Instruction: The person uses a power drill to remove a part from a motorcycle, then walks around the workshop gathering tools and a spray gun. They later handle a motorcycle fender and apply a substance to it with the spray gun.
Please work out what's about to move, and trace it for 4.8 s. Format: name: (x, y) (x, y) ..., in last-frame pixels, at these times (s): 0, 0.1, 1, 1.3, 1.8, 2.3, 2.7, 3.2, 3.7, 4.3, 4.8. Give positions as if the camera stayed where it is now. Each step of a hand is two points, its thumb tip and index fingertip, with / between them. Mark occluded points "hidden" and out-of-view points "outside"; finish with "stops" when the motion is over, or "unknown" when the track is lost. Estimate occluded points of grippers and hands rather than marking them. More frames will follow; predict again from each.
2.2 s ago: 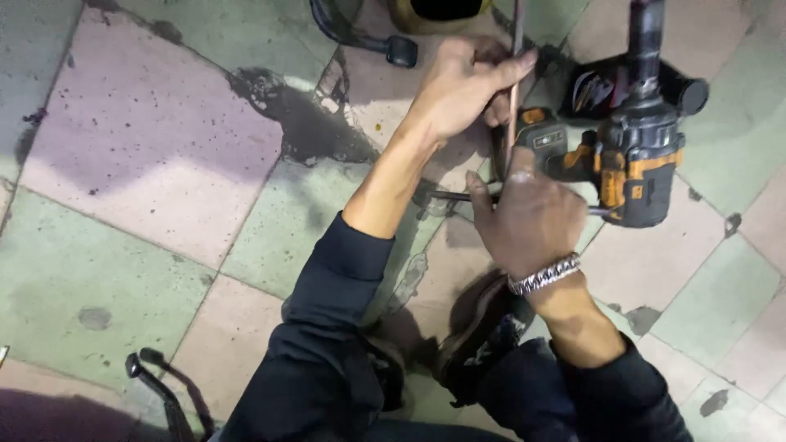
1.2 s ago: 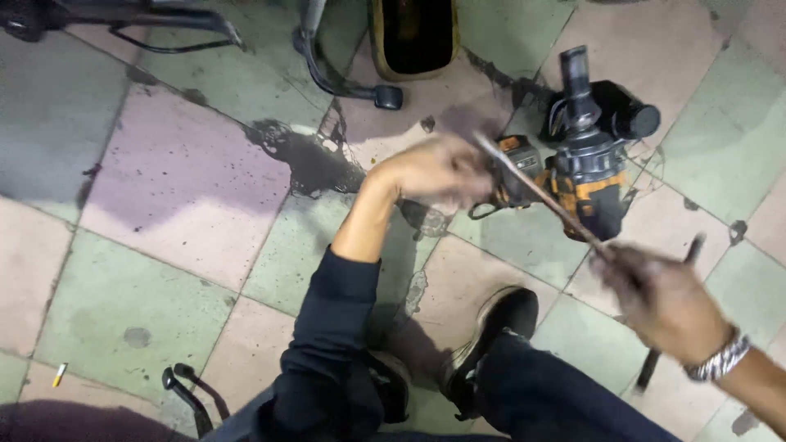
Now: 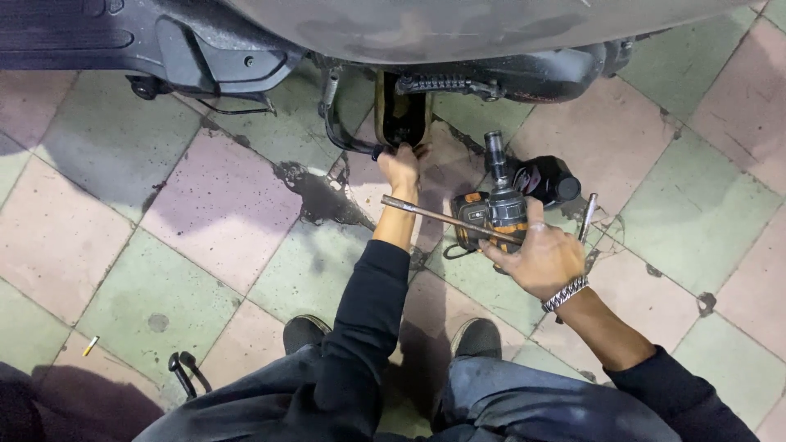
T-handle socket wrench: (473, 227) (473, 226) (472, 226) (470, 266) outside hidden hidden hidden hidden hidden hidden
orange and black impact driver: (497, 219) (497, 217) (495, 222) (495, 247) outside hidden hidden hidden hidden hidden hidden
long impact socket: (495, 150) (495, 150) (483, 153) (464, 180) (286, 349) hidden hidden hidden hidden hidden hidden
yellow oil drain pan: (403, 110) (404, 112) (414, 138) (395, 173) (261, 304) hidden hidden hidden hidden hidden hidden
left hand: (412, 141)/(417, 141) (413, 141)/(414, 139) (413, 187)/(403, 183) (398, 237)/(391, 228) (325, 394)/(319, 387) outside unknown
right hand: (480, 245)/(522, 207) (480, 246)/(522, 207) (483, 249)/(519, 206) (488, 282)/(524, 237) outside/(509, 353) unknown

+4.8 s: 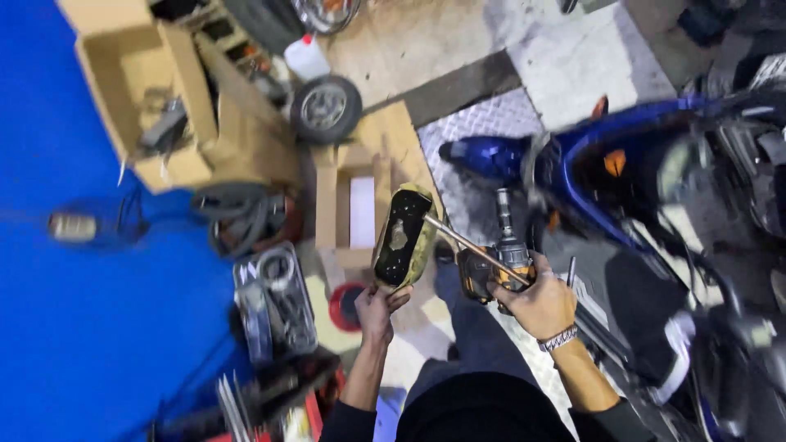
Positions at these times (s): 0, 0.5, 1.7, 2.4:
T-handle socket wrench: (485, 255) (464, 42) outside outside
orange and black impact driver: (504, 266) (475, 49) outside outside
long impact socket: (504, 203) outside outside outside
yellow oil drain pan: (404, 237) (408, 23) outside outside
left hand: (393, 284)/(389, 277) (387, 68)/(385, 71) outside outside
right hand: (488, 283)/(525, 253) (462, 56)/(500, 49) outside outside

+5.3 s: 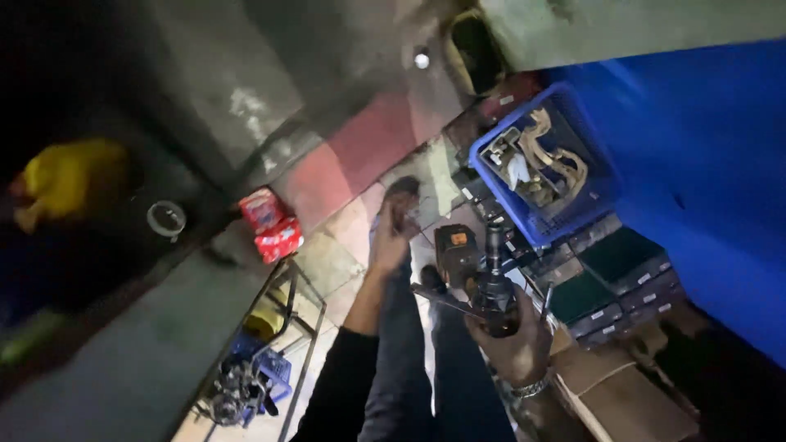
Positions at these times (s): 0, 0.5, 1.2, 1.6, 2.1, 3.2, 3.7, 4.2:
T-handle socket wrench: (461, 307) outside outside outside outside outside outside outside
orange and black impact driver: (486, 292) (451, 433) outside outside outside outside outside outside
long impact socket: (496, 237) (376, 421) outside outside outside outside outside outside
left hand: (410, 213)/(408, 201) outside/(393, 430) outside outside outside outside outside outside
right hand: (467, 317)/(507, 283) outside/(444, 417) outside outside outside outside outside outside

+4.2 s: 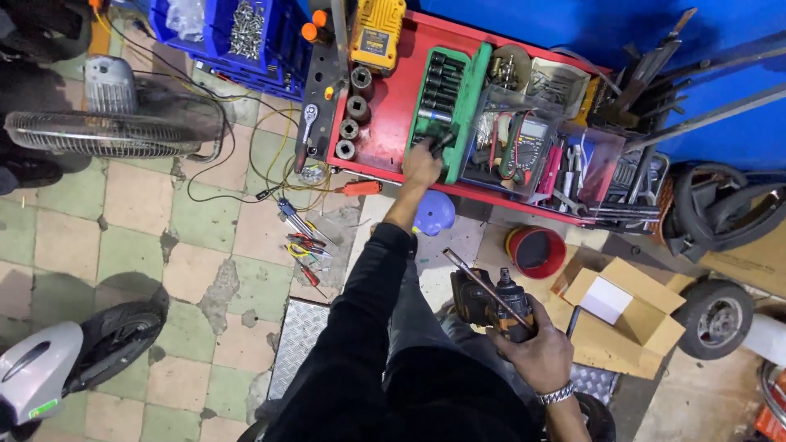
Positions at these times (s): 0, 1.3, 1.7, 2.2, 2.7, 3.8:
T-handle socket wrench: (494, 295) (491, 306) (484, 301) (493, 289) (500, 159) (400, 198)
orange and black impact driver: (497, 303) (490, 316) (491, 309) (499, 295) (462, 193) (358, 178)
green socket case: (447, 110) (435, 103) (428, 113) (428, 109) (441, 116) (441, 116)
short wide socket: (346, 150) (346, 150) (346, 150) (346, 150) (351, 167) (364, 319)
left hand: (439, 149)/(438, 144) (443, 167)/(407, 133) (459, 99)/(415, 60) (452, 113)/(399, 82) (368, 165)/(357, 157) (374, 316)/(371, 310)
right hand: (491, 333)/(528, 297) (477, 341)/(520, 312) (475, 332)/(519, 308) (481, 320)/(526, 294) (447, 213)/(489, 193) (394, 213)/(404, 205)

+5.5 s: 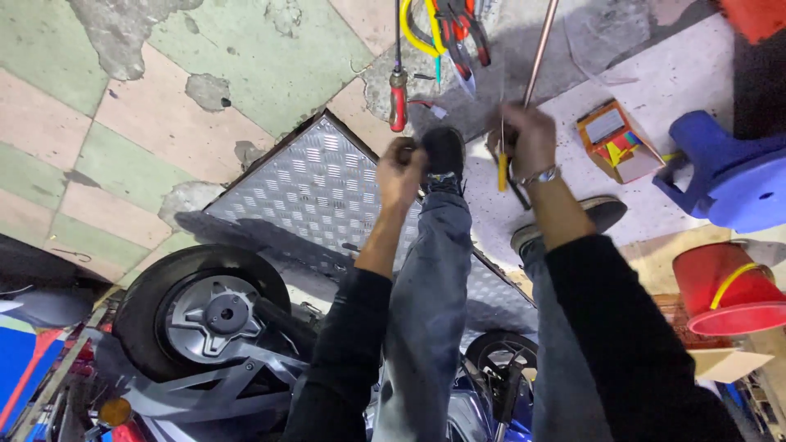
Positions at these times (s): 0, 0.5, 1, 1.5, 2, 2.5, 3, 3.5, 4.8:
T-handle socket wrench: (532, 80) (534, 101) (496, 42) (518, 98) (543, 159) outside outside outside hidden
short wide socket: (404, 153) (436, 142) (413, 58) hidden hidden hidden hidden hidden hidden
yellow-handled screwdriver: (502, 157) (505, 178) (506, 154) (507, 130) (528, 239) hidden hidden hidden hidden
red and black pliers: (462, 31) (462, 31) (462, 31) (474, 120) (502, 183) outside outside outside hidden
yellow and orange scissors: (436, 27) (436, 27) (436, 27) (436, 27) (436, 40) (558, 407) hidden hidden hidden
left hand: (424, 151)/(419, 144) (461, 138)/(451, 131) (440, 53)/(390, 47) (463, 91)/(462, 91) (449, 51)/(428, 52) (537, 415)/(518, 385) outside unknown
right hand: (502, 105)/(502, 112) (501, 113)/(490, 143) (465, 48)/(483, 42) (480, 144)/(483, 156) (496, 209)/(495, 212) outside outside outside unknown

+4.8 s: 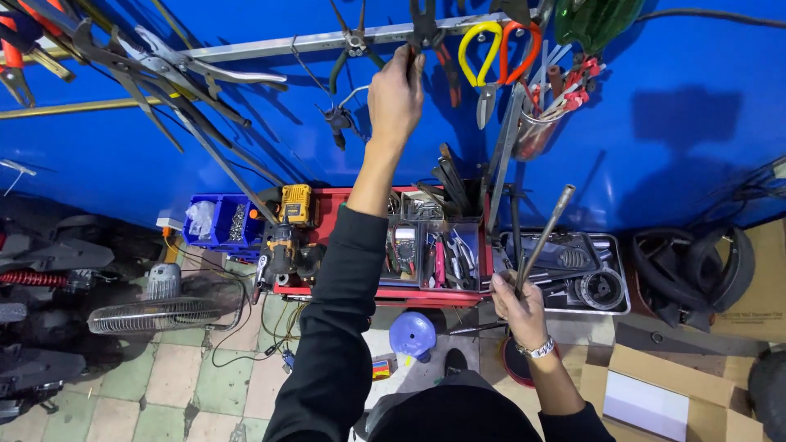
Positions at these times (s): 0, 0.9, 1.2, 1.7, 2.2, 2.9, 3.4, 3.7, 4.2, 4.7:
T-handle socket wrench: (534, 255) (432, 296) (418, 327) (345, 364) (301, 378) (285, 335) (257, 338) (257, 338) (291, 338) (298, 357)
yellow-handled screwdriver: hidden (444, 331) (414, 379) (354, 408) (321, 409) (284, 377) (247, 383) (244, 372) (206, 288) (262, 235)
left hand: (422, 57)/(414, 49) (436, 309)/(432, 309) (395, 324)/(395, 333) (338, 383)/(338, 385) (296, 397)/(300, 405) (255, 394)/(274, 401) (233, 387)/(239, 393) (233, 377)/(240, 380) (212, 281)/(209, 279) (264, 235)/(260, 230)
right hand: (496, 276)/(488, 288) (432, 323)/(436, 335) (400, 348)/(406, 365) (339, 396)/(344, 407) (309, 403)/(314, 412) (287, 358)/(287, 358) (251, 365)/(254, 364) (254, 360)/(255, 365) (283, 362)/(284, 367) (287, 383)/(285, 390)

